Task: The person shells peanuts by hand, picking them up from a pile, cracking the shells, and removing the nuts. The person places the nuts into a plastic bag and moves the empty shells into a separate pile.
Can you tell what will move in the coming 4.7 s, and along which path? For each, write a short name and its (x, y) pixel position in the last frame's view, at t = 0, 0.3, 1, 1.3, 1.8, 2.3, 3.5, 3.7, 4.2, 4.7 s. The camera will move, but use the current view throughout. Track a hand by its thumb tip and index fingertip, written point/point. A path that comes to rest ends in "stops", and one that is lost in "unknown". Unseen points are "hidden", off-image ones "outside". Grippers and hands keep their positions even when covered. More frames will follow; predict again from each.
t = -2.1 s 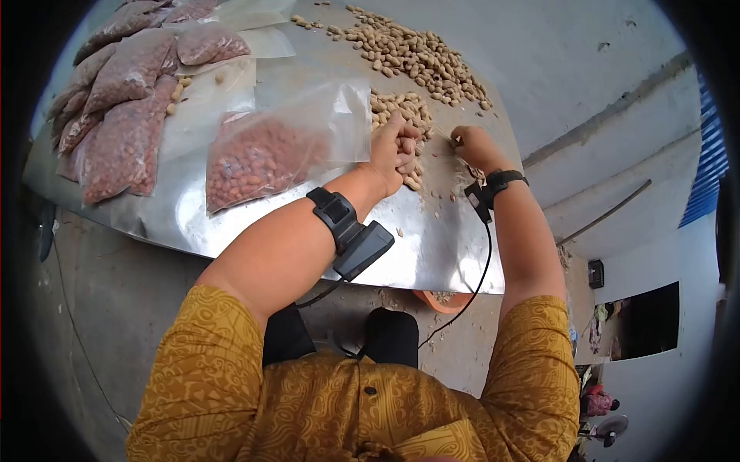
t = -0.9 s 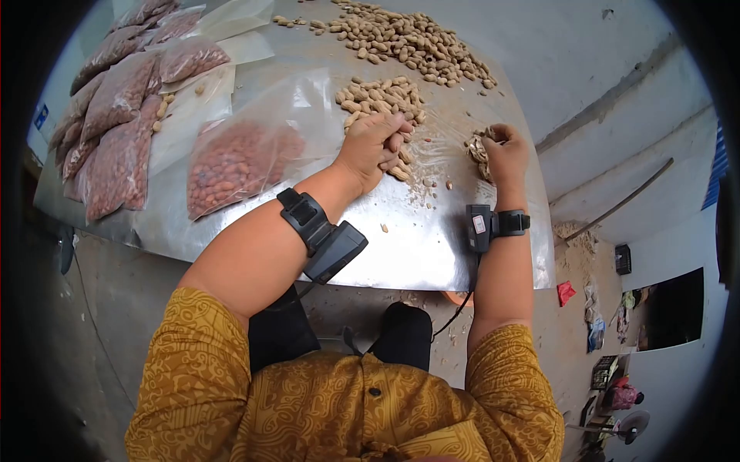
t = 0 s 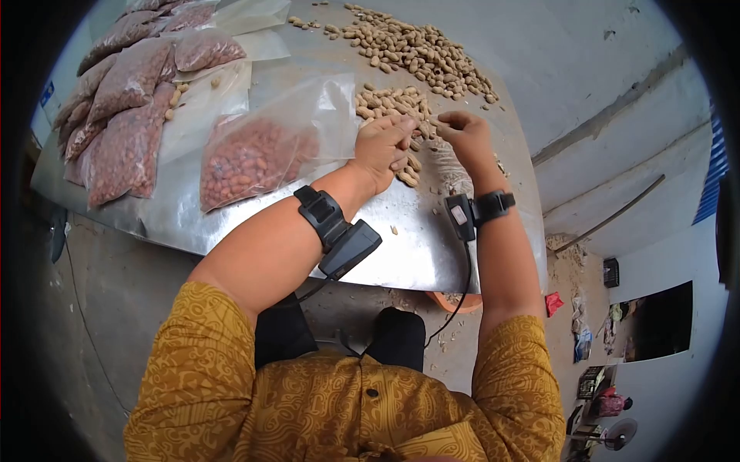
peanut pod: (438, 124) (438, 138) (431, 139) (431, 140) (429, 142) (431, 135) (428, 137) (431, 138) hidden hidden
left hand: (408, 120)/(414, 126) (431, 136)/(434, 128) (431, 142)/(430, 131) (428, 144)/(430, 135) (424, 145)/(427, 139) (429, 140)/(430, 138) (413, 133)/(421, 145) (414, 132)/(420, 145) (407, 117)/(419, 128) (396, 110)/(407, 118)
right hand: (442, 128)/(442, 117) (449, 135)/(442, 133) (434, 148)/(424, 141) (433, 146)/(426, 147) (432, 148)/(427, 151) (436, 144)/(427, 146) (431, 147)/(434, 138) (432, 148)/(434, 137) (504, 143)/(511, 134) (420, 163)/(419, 156)

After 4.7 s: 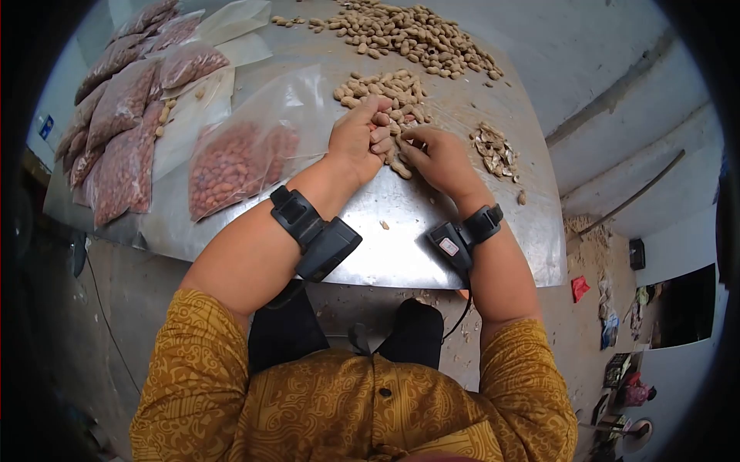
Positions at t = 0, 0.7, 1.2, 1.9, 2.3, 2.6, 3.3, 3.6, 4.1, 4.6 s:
peanut pod: (404, 142) (424, 129) (417, 123) (417, 117) (425, 115) (412, 113) (475, 109) hidden hidden hidden
peanut pod: hidden hidden hidden hidden hidden hidden (405, 162) (405, 162) (415, 138) (418, 127)
left hand: (374, 96)/(388, 103) (421, 124)/(425, 116) (413, 122)/(413, 121) (411, 118)/(415, 123) (412, 116)/(421, 116) (400, 117)/(411, 124) (389, 107)/(402, 113) (379, 101)/(394, 111) (395, 112)/(402, 114) (422, 131)/(423, 123)
right hand: (409, 150)/(409, 142) (435, 129)/(424, 122) (416, 131)/(409, 130) (423, 124)/(413, 130) (436, 120)/(422, 129) (422, 124)/(417, 116) (477, 115)/(482, 107) (420, 154)/(414, 140) (418, 144)/(415, 135) (424, 138)/(425, 127)

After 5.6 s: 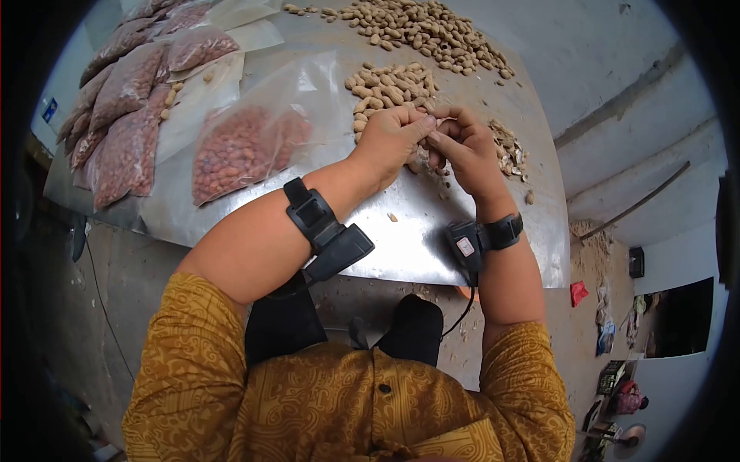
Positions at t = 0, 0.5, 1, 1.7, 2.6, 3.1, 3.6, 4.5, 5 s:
peanut pod: (425, 113) (436, 123) (437, 123) (421, 122) hidden hidden hidden hidden hidden
peanut pod: (413, 166) (413, 166) (413, 166) (413, 166) (404, 158) (447, 113) (443, 116) (439, 115) (433, 121)
left hand: (439, 116)/(439, 129) (433, 122)/(434, 125) (433, 119)/(435, 126) (414, 113)/(421, 123) (387, 89)/(405, 100) (430, 118)/(434, 113) (437, 124)/(442, 118) (436, 121)/(439, 115) (436, 117)/(437, 129)
right hand: (433, 134)/(431, 119) (431, 138)/(437, 130) (439, 133)/(448, 134) (428, 133)/(427, 120) (415, 163)/(411, 149) (452, 121)/(452, 107) (444, 125)/(440, 112) (438, 126)/(432, 116) (434, 131)/(431, 115)

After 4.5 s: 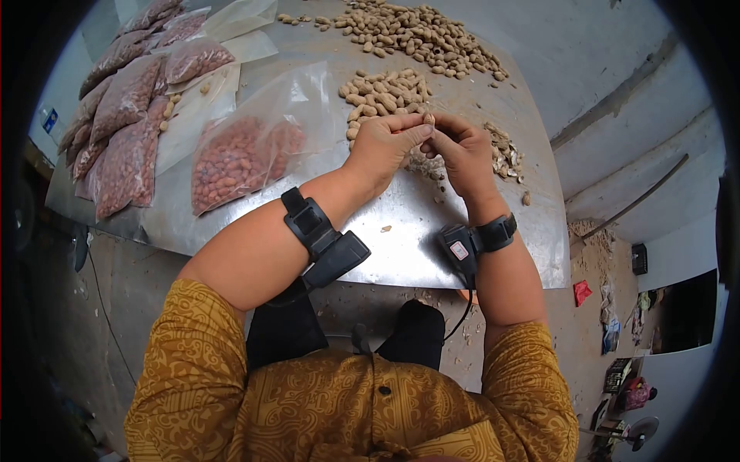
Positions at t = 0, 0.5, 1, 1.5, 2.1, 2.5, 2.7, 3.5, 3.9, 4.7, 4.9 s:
peanut pod: (429, 120) (424, 126) (422, 121) (411, 123) (403, 131) (406, 132) (416, 128) hidden hidden hidden hidden
peanut pod: hidden hidden hidden hidden hidden hidden hidden (393, 156) (434, 116) (427, 126) (428, 128)
left hand: (427, 126)/(431, 120) (427, 122)/(429, 134) (419, 116)/(423, 125) (403, 116)/(402, 131) (400, 123)/(402, 133) (403, 122)/(400, 134) (409, 126)/(415, 131) (371, 87)/(384, 99) (417, 124)/(419, 119) (425, 126)/(427, 122) (426, 129)/(426, 126)
right hand: (430, 131)/(424, 121) (426, 136)/(423, 120) (432, 127)/(435, 122) (421, 139)/(428, 126) (420, 140)/(421, 134) (418, 139)/(418, 131) (430, 133)/(431, 121) (400, 159)/(396, 147) (446, 123)/(443, 108) (425, 129)/(414, 122) (424, 132)/(415, 128)

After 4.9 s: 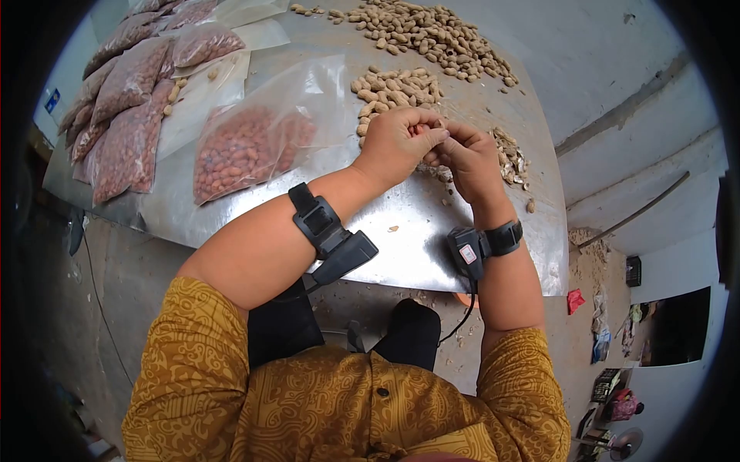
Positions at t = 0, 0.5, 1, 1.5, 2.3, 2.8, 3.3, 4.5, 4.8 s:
handful of red peanut kernels: (417, 128) (413, 125) (409, 119) (410, 136) hidden hidden (424, 169) hidden hidden
peanut pod: (443, 129) (439, 126) (446, 116) (424, 120) hidden hidden hidden hidden hidden
single red peanut kernel: hidden hidden hidden hidden (451, 243) (451, 243) (437, 159) hidden hidden
peanut pod: hidden hidden hidden hidden hidden hidden hidden (457, 97) (441, 111)
left hand: (440, 131)/(441, 128) (438, 129)/(438, 125) (435, 116)/(439, 116) (414, 113)/(421, 127) (416, 109)/(421, 125) (411, 106)/(417, 123) (434, 129)/(444, 165) (418, 111)/(428, 111) (433, 119)/(437, 111)
right hand: (439, 133)/(428, 128) (435, 134)/(427, 131) (446, 125)/(437, 126) (434, 131)/(432, 119) (518, 130)/(523, 111) (465, 218)/(470, 208) (446, 157)/(447, 154) (465, 97)/(469, 85) (452, 115)/(452, 113)

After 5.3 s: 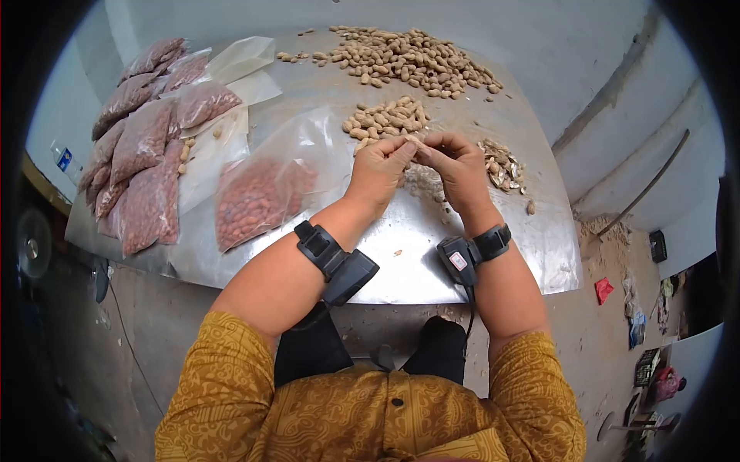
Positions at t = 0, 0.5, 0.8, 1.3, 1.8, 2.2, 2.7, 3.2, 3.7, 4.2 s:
handful of red peanut kernels: hidden (392, 153) (391, 153) (391, 159) (392, 166) (392, 171) (394, 169) (383, 159) (372, 149) hidden
peanut pod: (413, 141) (412, 141) (409, 144) (412, 139) (422, 131) (401, 147) (409, 142) (471, 133) (464, 163) hidden
peanut pod: hidden hidden hidden hidden hidden hidden hidden (406, 159) (398, 162) (419, 141)
left hand: (413, 143)/(421, 147) (417, 149)/(417, 143) (413, 148)/(409, 152) (412, 144)/(414, 154) (403, 140)/(418, 138) (396, 150)/(393, 160) (401, 149)/(400, 157) (380, 129)/(390, 135) (361, 122)/(375, 133) (400, 140)/(399, 135)
right hand: (425, 148)/(425, 141) (417, 150)/(408, 149) (413, 153)/(404, 160) (420, 147)/(413, 161) (430, 141)/(416, 145) (407, 154)/(402, 147) (413, 150)/(408, 143) (461, 136)/(468, 122) (407, 173)/(399, 160) (428, 150)/(426, 140)

